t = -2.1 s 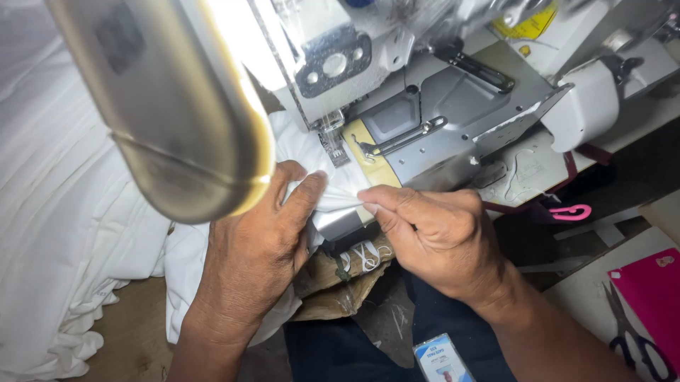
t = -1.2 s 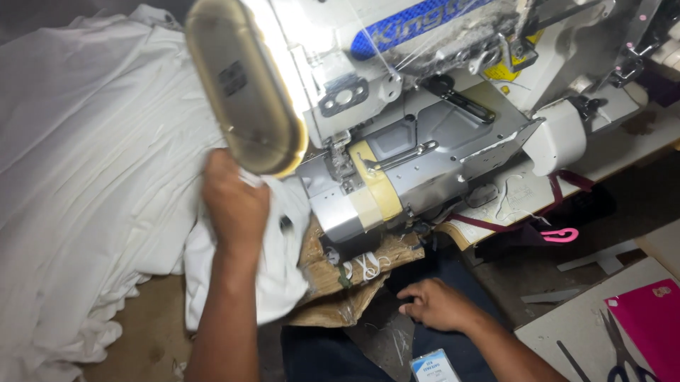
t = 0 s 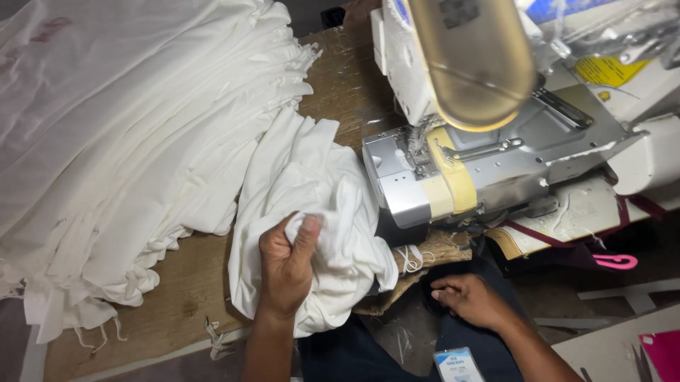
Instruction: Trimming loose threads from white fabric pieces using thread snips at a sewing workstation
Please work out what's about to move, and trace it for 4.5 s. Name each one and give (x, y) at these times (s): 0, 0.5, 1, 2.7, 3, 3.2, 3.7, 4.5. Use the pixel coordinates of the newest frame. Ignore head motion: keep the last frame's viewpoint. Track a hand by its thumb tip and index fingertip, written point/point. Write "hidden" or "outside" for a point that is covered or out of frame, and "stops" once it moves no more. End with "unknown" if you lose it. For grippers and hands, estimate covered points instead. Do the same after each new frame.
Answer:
white fabric garment: (308, 218) (316, 235) (317, 242) hidden hidden (289, 238) (315, 183) (316, 187)
black metal thread snips: hidden hidden hidden hidden hidden hidden (577, 143) (469, 203)
left hand: (313, 216)/(310, 253) (444, 357)/(406, 312) (422, 358)/(406, 338) unknown
right hand: (435, 294)/(429, 290) (404, 304)/(404, 264) (394, 301)/(409, 290) (417, 316)/(422, 280) (500, 117)/(526, 111) (520, 123)/(547, 153) (591, 141)/(584, 138) (442, 205)/(443, 183)

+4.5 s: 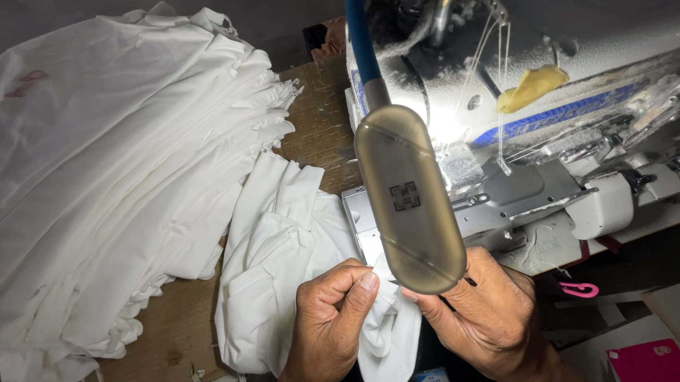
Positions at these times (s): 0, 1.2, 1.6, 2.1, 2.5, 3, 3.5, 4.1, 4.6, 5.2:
black metal thread snips: (436, 282) (410, 296) (408, 302) (414, 304) (412, 302) (414, 297) (407, 294) (406, 302) (440, 304) outside
left hand: (373, 277)/(383, 301) (365, 293)/(378, 305) (370, 297)/(381, 310) (365, 294)/(378, 311) (366, 292)/(378, 311) (369, 289)/(379, 306) (362, 284)/(377, 298) (369, 290)/(376, 301) (372, 338)/(371, 340) (343, 326)/(344, 303)
right hand: (413, 283)/(412, 261) (395, 303)/(403, 277) (395, 310)/(401, 282) (401, 311)/(408, 284) (400, 310)/(407, 282) (400, 304)/(407, 277) (393, 301)/(400, 276) (395, 306)/(395, 285) (392, 330)/(407, 329) outside/(368, 354)

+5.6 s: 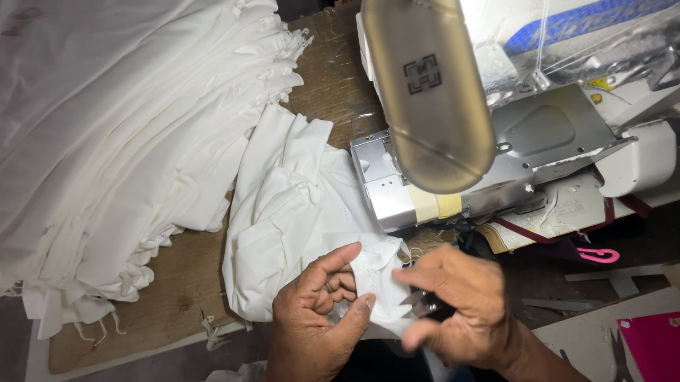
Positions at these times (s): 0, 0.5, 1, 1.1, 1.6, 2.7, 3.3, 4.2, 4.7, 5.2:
black metal thread snips: (423, 301) (408, 290) (429, 249) (419, 249) (451, 284) (434, 264) (439, 300) (440, 310) (465, 322) (438, 316)
left hand: (371, 297)/(357, 245) (377, 306)/(365, 249) (381, 311)/(376, 259) (381, 310)/(376, 258) (384, 312)/(364, 261) (383, 300)/(394, 302) (402, 292)/(408, 299) (400, 298)/(404, 308) (395, 295)/(404, 300) (402, 306)/(413, 298)
right hand: (401, 341)/(394, 278) (394, 292)/(399, 270) (405, 261)/(415, 240) (400, 255)/(410, 233) (422, 313)/(428, 259) (402, 269)/(402, 278) (413, 295)/(414, 289) (416, 309)/(413, 300) (429, 333)/(433, 311) (414, 312)/(413, 306)

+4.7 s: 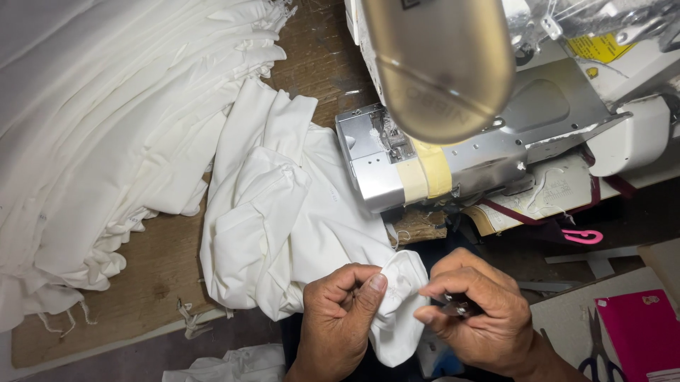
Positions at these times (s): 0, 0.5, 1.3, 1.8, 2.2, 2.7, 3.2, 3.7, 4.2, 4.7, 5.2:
black metal thread snips: (455, 306) (427, 300) (438, 276) (422, 293) (422, 294) stops
left hand: (383, 279)/(392, 285) (390, 291)/(402, 282) (383, 294)/(389, 298) (383, 292)/(387, 296) (382, 291)/(387, 295) (383, 291)/(386, 300) (385, 292)/(388, 301) (384, 294)/(388, 298) (384, 294)/(388, 297) (384, 293)/(388, 297) (383, 292)/(385, 301)
right hand: (418, 317)/(422, 295) (402, 296)/(401, 291) (417, 296)/(414, 259) (405, 299)/(415, 273) (403, 298)/(413, 276) (399, 300)/(407, 275) (402, 299)/(405, 279) (404, 300)/(416, 280) (406, 299)/(418, 280) (403, 297)/(412, 279) (403, 299)/(407, 283)

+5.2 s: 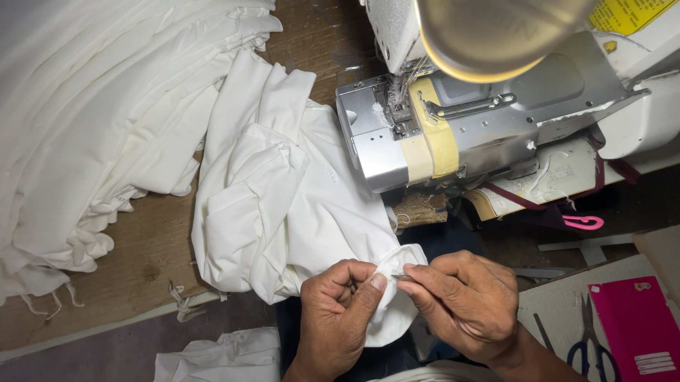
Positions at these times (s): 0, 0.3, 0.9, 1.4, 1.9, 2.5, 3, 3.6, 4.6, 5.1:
black metal thread snips: (419, 280) (419, 283) (418, 281) (409, 280) (431, 276) (428, 289) (457, 217) (449, 272) (417, 293) (416, 294)
left hand: (382, 276)/(384, 286) (377, 273)/(383, 284) (378, 273)/(383, 285) (376, 272)/(380, 283) (372, 277)/(374, 290) (377, 287)/(378, 294) (373, 301)/(368, 318) (379, 304)/(382, 309) (370, 288)/(375, 293) (372, 290)/(375, 292)
right hand: (404, 282)/(409, 267) (402, 286)/(414, 265) (400, 285)/(411, 263) (391, 282)/(402, 262) (398, 289)/(414, 251) (392, 290)/(396, 284) (436, 233)/(447, 245) (415, 302)/(406, 232) (400, 297)/(408, 267) (398, 299)/(405, 269)

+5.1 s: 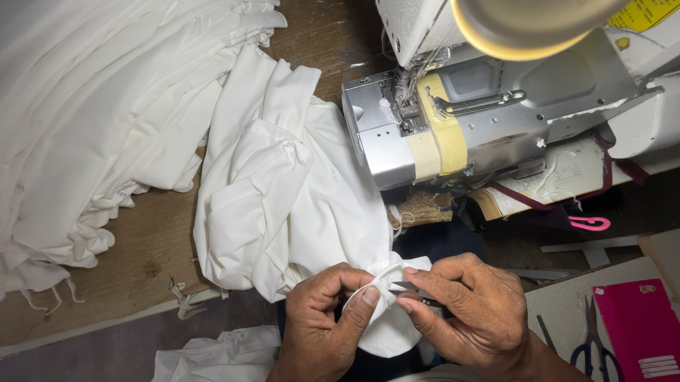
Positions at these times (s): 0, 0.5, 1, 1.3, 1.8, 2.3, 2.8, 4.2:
black metal thread snips: (421, 294) (440, 300) (417, 319) (416, 325) (395, 368) (435, 299) (383, 345) (420, 312)
left hand: (376, 290)/(379, 292) (379, 292)/(383, 294) (387, 293)/(390, 298) (386, 294)/(390, 298) (387, 291)/(389, 299) (377, 294)/(377, 286) (359, 299)/(344, 263) (380, 314)/(366, 272)
right hand: (402, 299)/(410, 269) (416, 302)/(427, 270) (408, 306)/(405, 284) (411, 314)/(404, 288) (403, 366)/(403, 358) (407, 300)/(407, 277) (388, 330)/(376, 317) (407, 309)/(398, 303)

